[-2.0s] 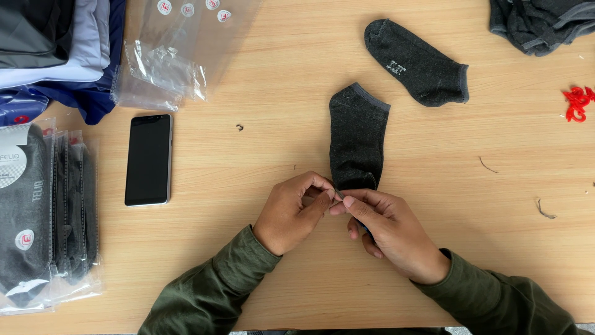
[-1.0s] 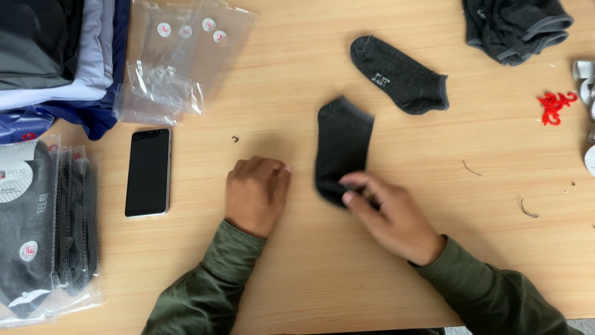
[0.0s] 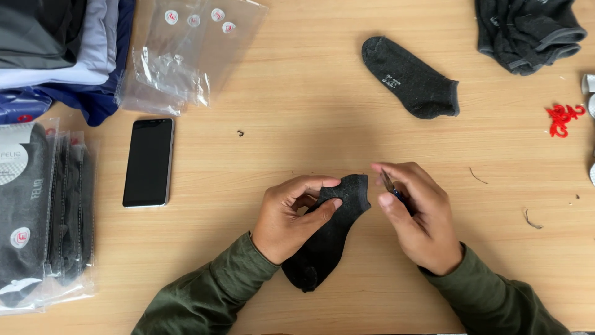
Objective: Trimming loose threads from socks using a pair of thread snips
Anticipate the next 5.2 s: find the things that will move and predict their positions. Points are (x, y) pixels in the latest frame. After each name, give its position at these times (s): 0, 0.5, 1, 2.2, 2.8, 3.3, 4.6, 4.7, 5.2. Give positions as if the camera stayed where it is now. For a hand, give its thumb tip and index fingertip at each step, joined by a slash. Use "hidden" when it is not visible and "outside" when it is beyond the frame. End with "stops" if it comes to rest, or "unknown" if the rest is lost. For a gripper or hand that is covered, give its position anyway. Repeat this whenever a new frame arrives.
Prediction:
blue thread snips: (393, 189) (370, 209) (371, 207) (375, 210) (372, 213) stops
left hand: (338, 203)/(335, 180) (340, 206)/(342, 186) (343, 209)/(346, 189) (338, 208)/(343, 191) (340, 209)/(344, 191) (341, 206)/(342, 190) (335, 197)/(336, 185) (337, 199)/(337, 187) (340, 206)/(343, 186)
right hand: (384, 191)/(375, 166) (355, 210)/(356, 189) (357, 208)/(356, 191) (357, 212)/(357, 193) (355, 212)/(354, 194) (356, 210)/(354, 195) (353, 216)/(354, 191) (352, 216)/(352, 195) (354, 209)/(351, 192)

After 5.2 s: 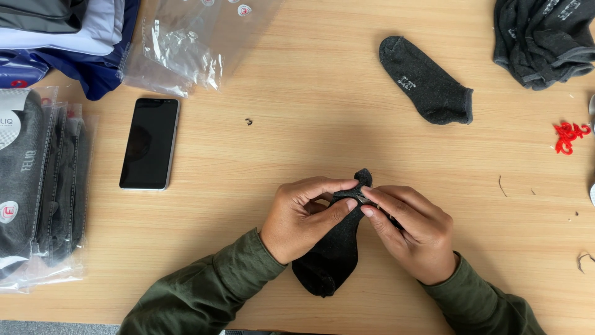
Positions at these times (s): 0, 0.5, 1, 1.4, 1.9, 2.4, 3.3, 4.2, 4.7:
blue thread snips: (383, 210) (384, 213) (388, 208) (403, 203) (394, 218) (395, 210) (387, 219) (383, 215) (388, 218)
right hand: (366, 208)/(366, 191) (367, 209)/(363, 195) (367, 209)/(367, 189) (384, 200)/(377, 184) (364, 207)/(362, 201) (383, 213)/(371, 178) (368, 215)/(370, 195) (368, 210)/(370, 195) (370, 210)/(368, 198)

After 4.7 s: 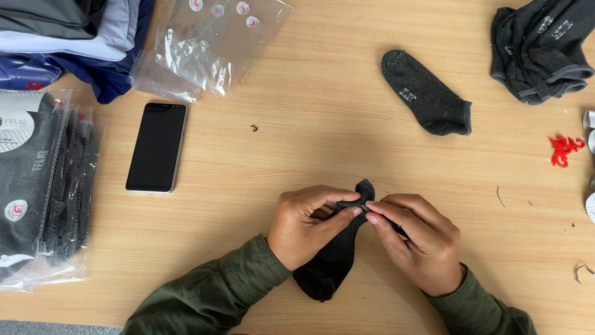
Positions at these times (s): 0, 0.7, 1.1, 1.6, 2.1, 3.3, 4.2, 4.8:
dark gray ankle sock: (334, 249) (334, 244) (342, 239) (333, 235) (336, 236) (324, 186) (345, 182) (359, 276)
blue thread snips: (390, 223) (394, 200) (480, 150) (486, 156) (499, 179) stops
left hand: (358, 210)/(358, 198) (339, 188)/(339, 173) (348, 205)/(353, 178) (341, 200)/(336, 184) (345, 199)/(342, 188) (280, 136)/(284, 137) (324, 178)/(325, 174) (365, 204)/(326, 225)
right hand: (372, 216)/(370, 204) (367, 198)/(374, 217) (476, 158)/(482, 144) (474, 161)/(490, 142) (383, 179)/(373, 183) (383, 201)/(371, 187) (383, 179)/(383, 167) (386, 269)/(400, 260)

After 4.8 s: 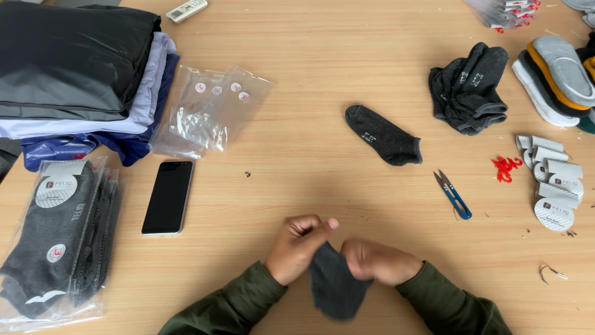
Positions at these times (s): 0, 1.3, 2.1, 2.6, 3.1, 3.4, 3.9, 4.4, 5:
dark gray ankle sock: (337, 282) (337, 213) (326, 202) (324, 201) (319, 201) (299, 225) (309, 216) (307, 210) (259, 192)
dark gray ankle sock: (383, 137) (383, 137) (383, 137) (383, 137) (383, 137) (383, 137) (383, 137) (383, 137) (365, 147)
left hand: (336, 221)/(306, 242) (314, 201)/(307, 204) (280, 183)/(277, 183) (273, 201)/(282, 184) (271, 190)/(267, 157) (288, 193)/(274, 177) (307, 213)/(296, 179) (311, 214)/(296, 182) (320, 201)/(330, 192)
right hand: (352, 267)/(373, 268) (359, 197)/(339, 205) (359, 197)/(352, 190) (368, 203)/(365, 180) (364, 235)/(366, 210) (329, 266)/(323, 256) (328, 256)/(325, 252) (346, 232)/(335, 213) (382, 169)/(383, 173)

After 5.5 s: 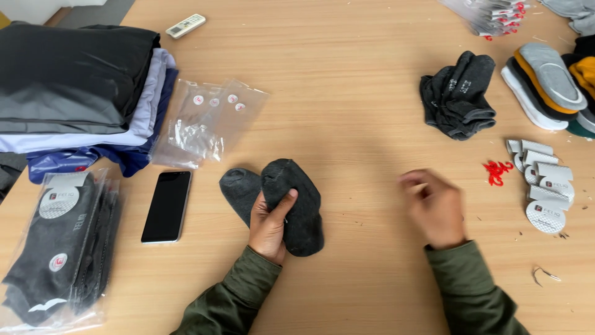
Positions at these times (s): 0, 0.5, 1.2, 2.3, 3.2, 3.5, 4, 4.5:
dark gray ankle sock: (296, 205) (307, 221) (335, 244) (333, 247) (327, 254) (325, 255) (328, 255) (330, 255)
blue thread snips: (442, 191) (440, 183) (373, 208) (367, 209) (356, 229) (351, 234) (349, 228) (347, 228)
left hand: (293, 192)/(289, 176) (300, 196)/(310, 197) (335, 221)/(334, 204) (333, 226)/(332, 213) (326, 221)/(326, 214) stops
right hand: (407, 185)/(400, 181) (439, 187)/(443, 184) (349, 209)/(351, 201) (355, 216)/(348, 207) (353, 208)/(334, 208) (342, 217)/(331, 209) (342, 230)/(336, 215) (342, 227)/(335, 218)

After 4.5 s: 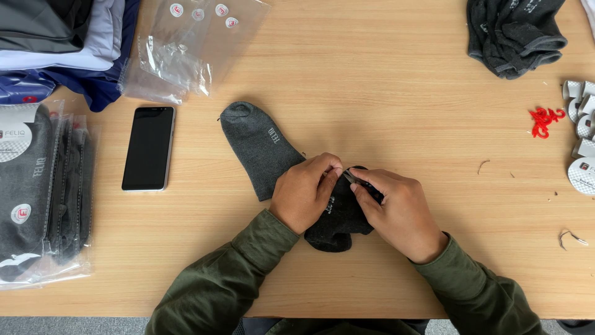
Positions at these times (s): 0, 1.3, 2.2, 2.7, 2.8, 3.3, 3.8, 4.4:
dark gray ankle sock: (340, 214) (369, 183) (365, 145) (359, 141) (350, 145) (365, 159) (359, 162) (343, 156)
blue thread snips: (363, 185) (416, 147) (443, 156) (441, 151) (443, 143) (383, 197) (397, 183) (488, 136)
left hand: (335, 170)/(339, 172) (344, 207)/(338, 192) (309, 148)/(313, 129) (318, 152)/(309, 120) (317, 154)/(312, 132) (346, 184)/(348, 164) (344, 179)/(348, 153) (304, 148)/(308, 126)
right hand: (356, 183)/(349, 171) (393, 143)/(393, 141) (429, 125)/(423, 127) (419, 130)/(413, 133) (417, 134)/(421, 123) (347, 191)/(349, 175) (378, 166)/(369, 164) (460, 115)/(456, 127)

